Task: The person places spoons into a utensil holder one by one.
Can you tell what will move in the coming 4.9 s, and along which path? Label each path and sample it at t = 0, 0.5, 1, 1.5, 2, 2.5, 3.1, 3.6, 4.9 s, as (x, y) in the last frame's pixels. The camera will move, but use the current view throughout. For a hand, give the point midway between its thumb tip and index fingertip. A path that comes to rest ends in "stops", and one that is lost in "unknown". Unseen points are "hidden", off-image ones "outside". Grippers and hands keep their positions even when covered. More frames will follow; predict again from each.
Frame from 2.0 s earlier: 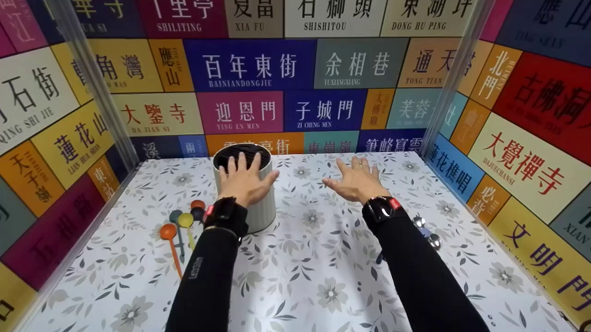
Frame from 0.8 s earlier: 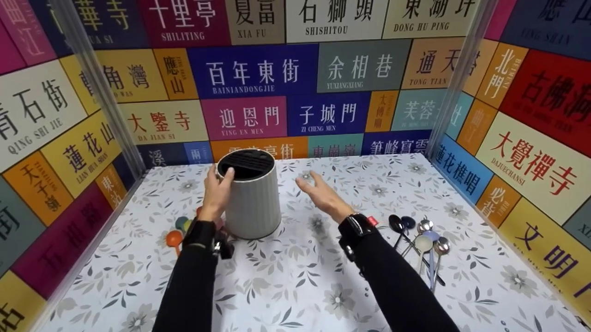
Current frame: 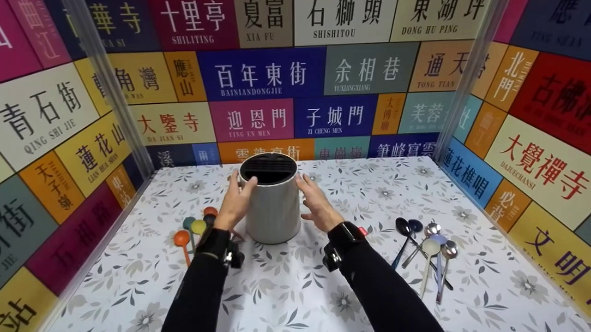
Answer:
gray cylindrical utensil holder: (272, 199) (294, 203) (305, 210) (307, 216) stops
left hand: (253, 170) (275, 173) (287, 182) (290, 190) (286, 182) stops
right hand: (308, 171) (325, 171) (335, 177) (338, 183) (337, 184) (337, 185) (338, 185) (338, 185) (395, 186)

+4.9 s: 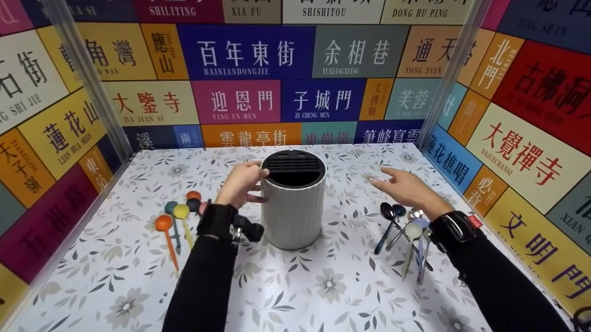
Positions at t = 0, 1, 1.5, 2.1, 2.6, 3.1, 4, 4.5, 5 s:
pale gray-green spoon: (410, 249) (410, 249) (411, 249) (411, 235) (400, 220) (391, 199) (355, 156) (342, 141) (323, 145)
right hand: (382, 171) (419, 229) (418, 229) (409, 214) (388, 197) (383, 175) (348, 131) (336, 116) (318, 120)

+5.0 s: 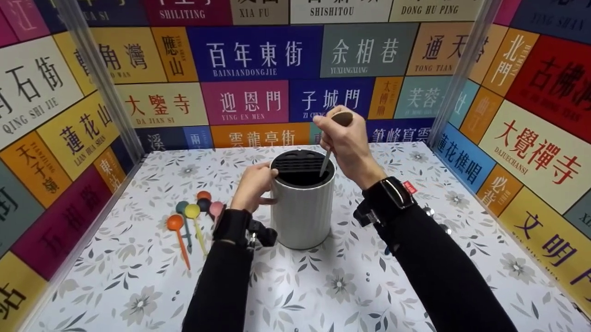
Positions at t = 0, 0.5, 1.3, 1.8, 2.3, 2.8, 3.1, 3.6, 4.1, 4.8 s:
pale gray-green spoon: (331, 145) (327, 162) (324, 168) (321, 175) stops
right hand: (327, 120) (321, 137) (315, 150) (335, 136) (347, 141) (360, 147) (371, 157) (389, 176) (402, 194) (410, 214)

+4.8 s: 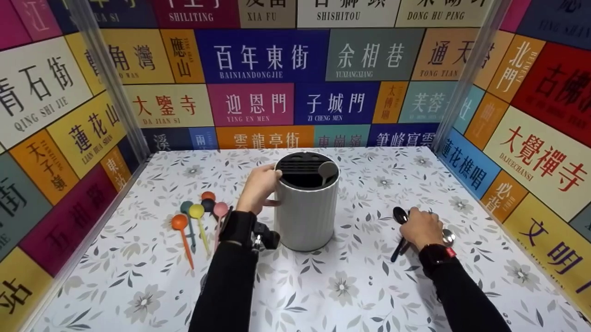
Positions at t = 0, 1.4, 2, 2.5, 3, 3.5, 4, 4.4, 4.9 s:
shiny dark blue spoon: (402, 241) (398, 216) (395, 221) (387, 220) (375, 215) (362, 209) (359, 196) (360, 188) (363, 169)
right hand: (413, 218) (394, 202) (383, 202) (372, 202) (364, 198) (353, 194) (352, 183) (353, 172) (358, 150)

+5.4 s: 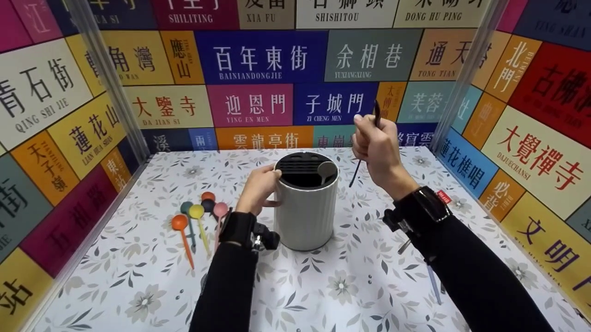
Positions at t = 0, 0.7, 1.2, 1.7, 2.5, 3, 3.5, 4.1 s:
shiny dark blue spoon: (365, 146) (349, 142) (339, 163) (336, 166) stops
right hand: (369, 125) (355, 122) (342, 140) (333, 148) (334, 147) (343, 146) (356, 151) (372, 177)

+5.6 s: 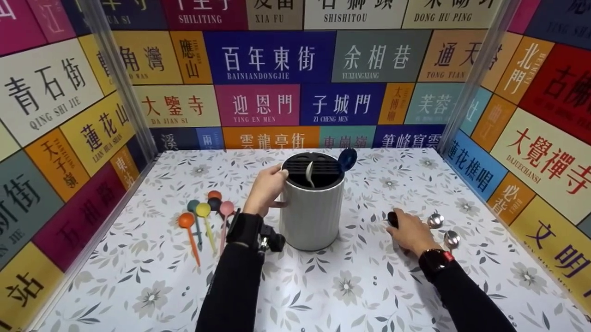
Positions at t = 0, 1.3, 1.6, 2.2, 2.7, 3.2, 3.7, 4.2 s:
black spoon: (397, 227) (387, 227) (388, 226) (400, 219) (396, 216) (387, 203) (375, 189) (363, 170)
right hand: (395, 216) (384, 213) (379, 211) (380, 189) (390, 183) (387, 171) (379, 156) (372, 131)

